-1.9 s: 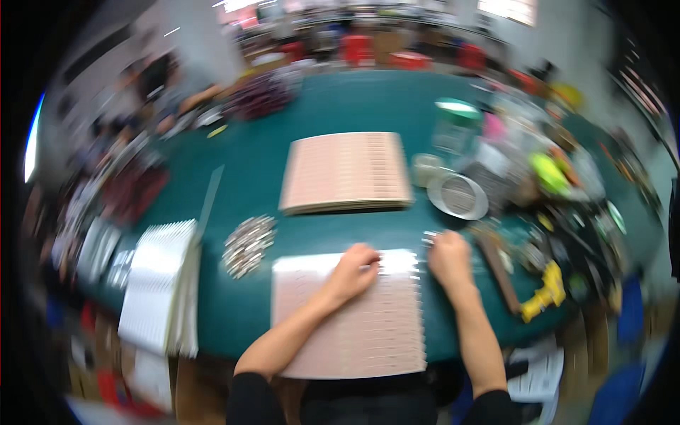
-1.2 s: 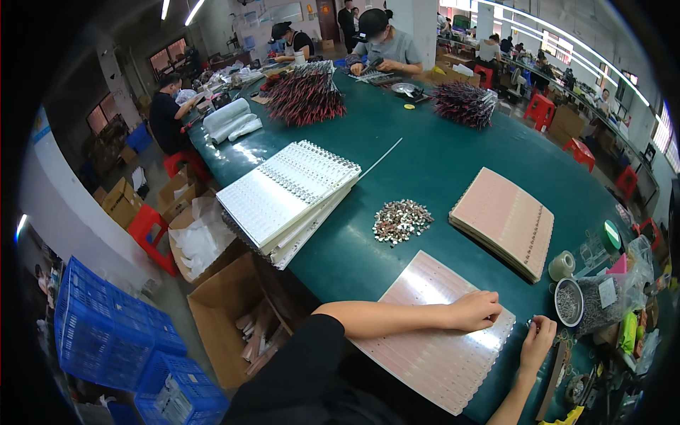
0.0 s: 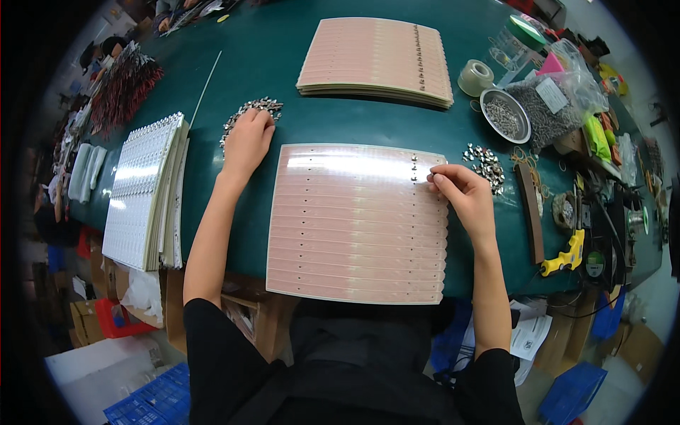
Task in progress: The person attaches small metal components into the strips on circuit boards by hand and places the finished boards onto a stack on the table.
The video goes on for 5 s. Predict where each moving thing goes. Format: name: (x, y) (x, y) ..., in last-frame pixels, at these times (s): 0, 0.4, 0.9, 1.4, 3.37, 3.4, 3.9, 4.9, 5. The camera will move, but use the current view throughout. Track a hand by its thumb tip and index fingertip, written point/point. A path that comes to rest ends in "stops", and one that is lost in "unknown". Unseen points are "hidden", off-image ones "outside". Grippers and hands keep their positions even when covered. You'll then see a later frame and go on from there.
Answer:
left hand: (270, 126)/(267, 124) (271, 116)/(267, 114) (267, 114)/(265, 113) (275, 118)/(275, 112) (404, 198)/(403, 193) (404, 198)/(403, 193) (394, 174)/(398, 168) (390, 161)/(395, 157) (388, 161)/(394, 158)
right hand: (437, 178)/(435, 173) (421, 187)/(422, 181) (420, 187)/(421, 182) (421, 187)/(423, 183) (468, 158)/(469, 153) (466, 159)/(468, 154) (442, 190)/(440, 179) (421, 207)/(423, 201) (421, 207)/(423, 201)

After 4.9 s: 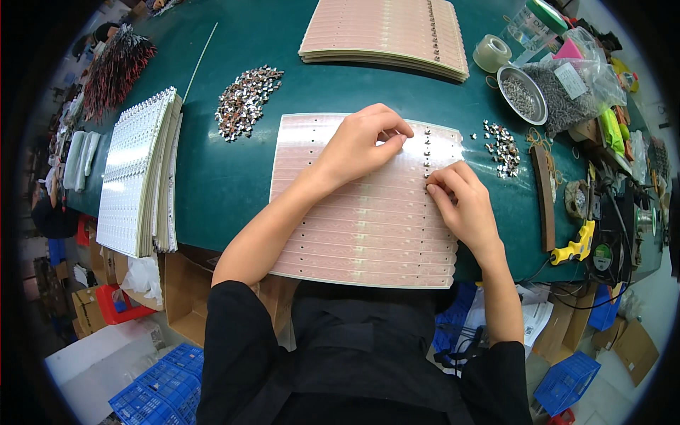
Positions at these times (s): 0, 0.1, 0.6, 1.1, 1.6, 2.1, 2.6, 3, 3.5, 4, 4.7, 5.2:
left hand: (401, 138)/(407, 133) (400, 138)/(406, 135) (401, 141)/(405, 135) (396, 136)/(401, 132) (260, 92)/(262, 87) (262, 98)/(260, 95) (270, 101)/(266, 95) (267, 102)/(265, 99) (279, 93)/(279, 87) (285, 93)/(287, 88) (286, 95)/(287, 87) (395, 200)/(400, 192)
right hand: (434, 188)/(435, 183) (433, 189)/(435, 182) (430, 190)/(433, 186) (475, 141)/(476, 135) (483, 137)/(482, 131) (439, 195)/(441, 188) (432, 202)/(432, 196) (434, 205)/(434, 197) (484, 156)/(487, 151) (432, 215)/(435, 210) (429, 216)/(430, 208) (490, 161)/(496, 159)

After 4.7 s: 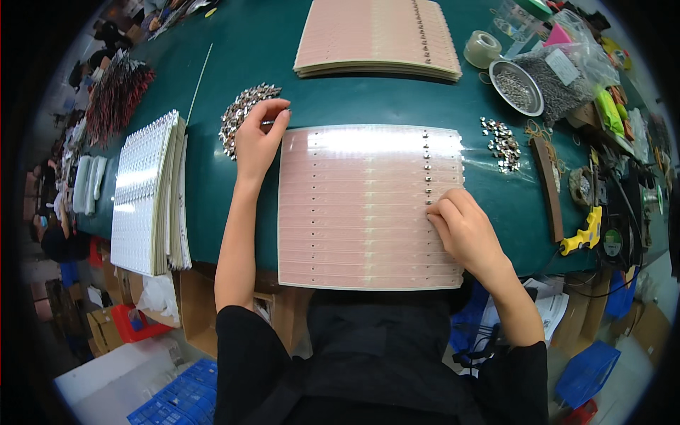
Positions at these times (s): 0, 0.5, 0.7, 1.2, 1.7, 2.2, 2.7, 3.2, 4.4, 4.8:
left hand: (285, 112)/(286, 104) (399, 205)/(403, 198) (420, 225)/(418, 220) (414, 220)/(415, 216) (419, 220)/(422, 209) (258, 133)/(254, 129) (231, 127)/(228, 124) (252, 137)/(253, 130) (418, 249)/(418, 243) (414, 238)/(417, 232)
right hand: (434, 218)/(434, 210) (491, 158)/(497, 155) (493, 158)/(500, 156) (494, 151)/(500, 147) (506, 151)/(504, 147) (466, 221)/(465, 210) (442, 225)/(445, 221) (434, 235)/(435, 230) (498, 173)/(501, 171) (498, 177)/(500, 167)

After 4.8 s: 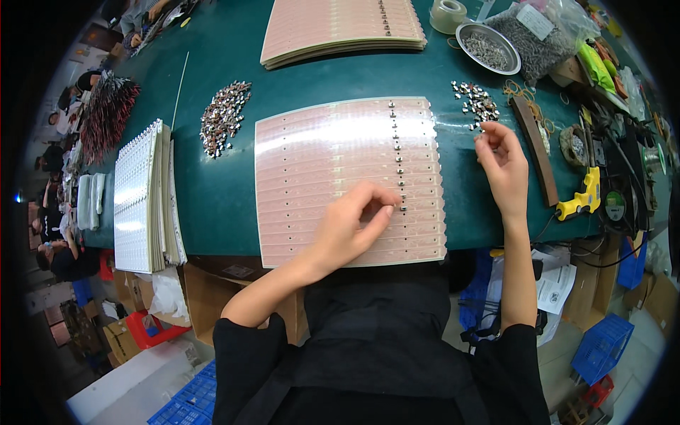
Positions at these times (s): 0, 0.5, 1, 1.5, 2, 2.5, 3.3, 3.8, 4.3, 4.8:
left hand: (390, 212)/(393, 206) (371, 212)/(380, 204) (355, 216)/(363, 204) (382, 218)/(387, 210) (380, 226)/(384, 217) (392, 234)/(391, 228) (393, 233)/(396, 225) (395, 222)/(400, 215) (379, 226)/(387, 218) (346, 217)/(353, 208)
right hand: (480, 141)/(482, 131) (420, 226)/(419, 217) (406, 220)/(405, 215) (432, 210)/(429, 201) (474, 124)/(477, 122) (476, 130)/(480, 127) (489, 140)/(484, 128) (441, 230)/(437, 223) (414, 246)/(414, 240) (420, 249)/(416, 241)

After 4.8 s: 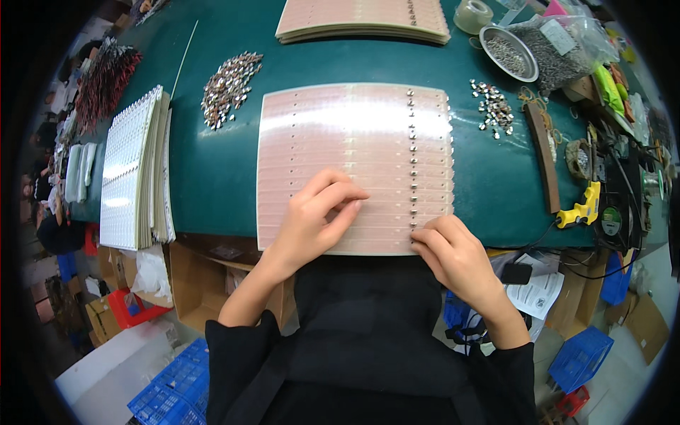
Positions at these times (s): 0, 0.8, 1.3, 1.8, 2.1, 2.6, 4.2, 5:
pink circuit board panel: (356, 167) (356, 167) (356, 167) (356, 167) (356, 167) (356, 167) (343, 68) (350, 83)
left hand: (357, 203)/(365, 195) (368, 224)/(391, 202) (231, 114)/(227, 111) (242, 125)/(239, 126) (247, 129)/(247, 128) (218, 117)/(217, 110) (242, 151)/(251, 107) (260, 143)/(285, 112)
right hand: (427, 244)/(425, 236) (506, 138)/(502, 136) (444, 222)/(446, 211) (427, 232)/(429, 225) (430, 229)/(429, 221) (429, 232)/(426, 227) (489, 139)/(470, 107) (493, 58)/(444, 45)

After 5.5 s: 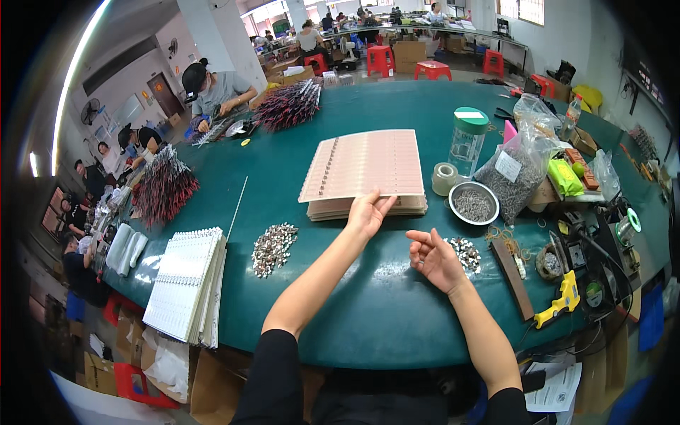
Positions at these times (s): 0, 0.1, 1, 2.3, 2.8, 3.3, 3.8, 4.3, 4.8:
pink circuit board panel: hidden hidden hidden (259, 245) (365, 327) stops
small silver metal component: hidden hidden hidden (425, 242) (422, 246) (407, 266) stops
left hand: (375, 187)/(380, 182) (378, 190)/(382, 186) (381, 203)/(393, 210) (172, 207)/(176, 211) (382, 273)/(374, 268) (319, 248)/(322, 237) (293, 243)/(292, 240) (288, 237)/(285, 234) (335, 261)/(339, 257)
right hand: (434, 228)/(408, 234) (434, 227)/(409, 233) (438, 227)/(419, 229) (457, 235)/(454, 229) (425, 248)/(421, 242) (410, 267)/(411, 262) (407, 267)/(408, 265) (447, 249)/(449, 245) (414, 265)/(416, 263)

